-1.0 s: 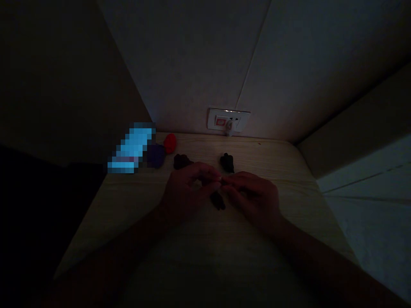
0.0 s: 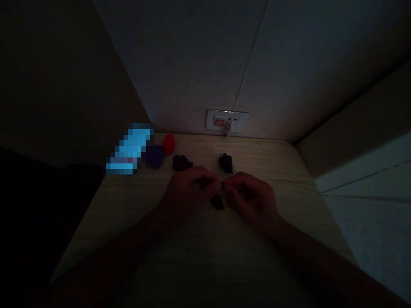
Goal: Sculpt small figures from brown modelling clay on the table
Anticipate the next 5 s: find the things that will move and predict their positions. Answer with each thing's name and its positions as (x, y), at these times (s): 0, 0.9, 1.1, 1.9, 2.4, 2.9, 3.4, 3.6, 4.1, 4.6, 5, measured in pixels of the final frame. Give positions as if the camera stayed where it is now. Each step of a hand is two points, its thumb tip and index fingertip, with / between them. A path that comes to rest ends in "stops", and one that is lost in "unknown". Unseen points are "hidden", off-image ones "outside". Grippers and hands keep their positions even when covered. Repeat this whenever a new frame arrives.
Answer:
small brown clay piece: (222, 185) (223, 182) (223, 183) (224, 184) (223, 184) (225, 184) (224, 186) (225, 186) (227, 189) (227, 192) (225, 186)
left hand: (218, 184)/(219, 185) (221, 185)/(220, 185) (220, 185)/(217, 181) (221, 183)/(224, 186) (223, 184)/(221, 180) (223, 186)/(226, 185) (223, 186)/(224, 194) (224, 187)/(224, 189) (225, 188)/(224, 193) (228, 190)/(226, 199) (224, 188)/(225, 191)
right hand: (225, 188)/(224, 189) (226, 190)/(216, 176) (225, 190)/(219, 175) (227, 184)/(228, 192) (223, 190)/(223, 186) (228, 189)/(220, 177) (224, 193)/(221, 184) (222, 194)/(223, 183) (223, 195)/(220, 187) (226, 197)/(221, 190) (229, 192)/(222, 183)

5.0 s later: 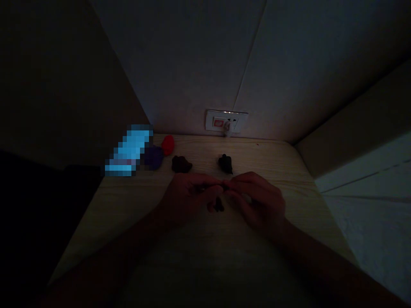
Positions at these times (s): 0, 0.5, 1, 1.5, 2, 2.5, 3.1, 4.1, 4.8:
small brown clay piece: (225, 187) (225, 188) (225, 187) (221, 182) (219, 179) stops
left hand: (224, 189)/(225, 192) (222, 189)/(224, 186) (221, 189)/(224, 185) (220, 184)/(220, 180) (218, 180)/(217, 179) (219, 180)/(216, 180) (218, 179)/(215, 179) (219, 180)/(217, 178) (218, 179)/(218, 177)
right hand: (228, 193)/(221, 184) (226, 195)/(225, 191) (226, 193)/(225, 191) (227, 195)/(223, 187) (227, 198)/(221, 185) (228, 198)/(219, 184) (228, 200)/(219, 182) (227, 202)/(221, 177) (229, 203)/(223, 175)

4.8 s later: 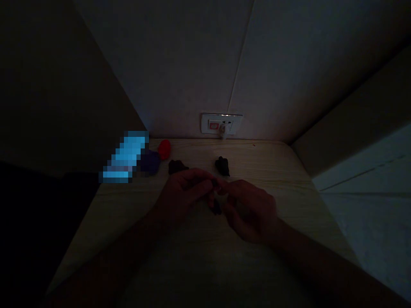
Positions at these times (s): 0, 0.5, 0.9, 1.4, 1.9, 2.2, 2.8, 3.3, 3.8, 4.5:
left hand: (214, 182)/(214, 181) (215, 184)/(216, 183) (215, 184)/(214, 183) (217, 188)/(212, 187) (216, 188)/(213, 186) (215, 184)/(211, 184) (216, 183)/(211, 179) (214, 184)/(209, 179) (211, 181)/(205, 178) (213, 184)/(211, 181)
right hand: (225, 206)/(218, 178) (224, 206)/(216, 181) (224, 204)/(218, 184) (226, 208)/(216, 190) (226, 212)/(215, 192) (225, 206)/(212, 188) (223, 209)/(215, 179) (221, 215)/(215, 178) (223, 207)/(211, 183) (223, 202)/(218, 180)

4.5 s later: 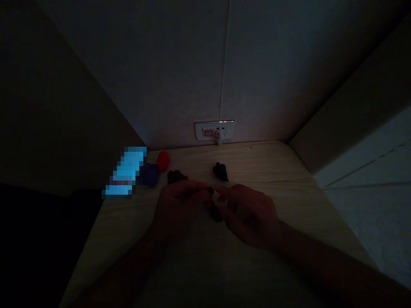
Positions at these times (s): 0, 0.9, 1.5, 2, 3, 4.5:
small brown clay piece: (211, 191) (218, 198) (218, 198) (220, 196) (220, 199) (220, 201)
left hand: (211, 192)/(209, 189) (214, 202)/(216, 197) (219, 197)/(218, 197) (220, 200)/(219, 193) (216, 202)/(221, 199) (216, 203)/(218, 199)
right hand: (222, 210)/(214, 189) (219, 206)/(217, 198) (220, 205)/(215, 195) (222, 202)/(218, 196) (220, 206)/(216, 194) (220, 209)/(220, 198)

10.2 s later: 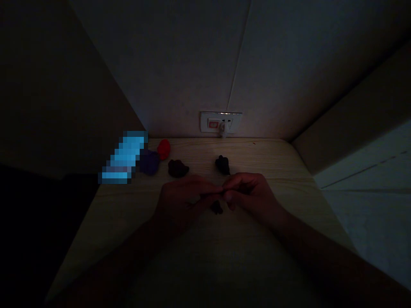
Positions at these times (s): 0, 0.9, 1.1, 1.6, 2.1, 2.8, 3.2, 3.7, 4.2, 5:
small brown clay piece: (222, 192) (222, 189) (222, 189) (222, 188) (221, 186) (220, 188) (221, 189) (221, 188) (192, 165) (187, 162)
elongated brown clay figure: (216, 207) (216, 207) (216, 207) (216, 207) (216, 207) (216, 207) (216, 207) (216, 207) (216, 207) (210, 196)
left hand: (218, 196)/(224, 192) (219, 193)/(224, 192) (218, 194)/(223, 191) (216, 192)/(222, 192) (217, 192)/(218, 185) (216, 190)/(218, 187) (217, 191)/(218, 189) (216, 190)/(220, 187) (191, 168)/(192, 163) (187, 165)/(187, 160)
right hand: (221, 198)/(224, 192) (222, 193)/(222, 188) (222, 194)/(222, 189) (223, 192)/(222, 188) (223, 193)/(222, 184) (220, 198)/(222, 186) (221, 200)/(221, 185) (221, 196)/(222, 186) (225, 183)/(227, 180) (218, 203)/(217, 181)

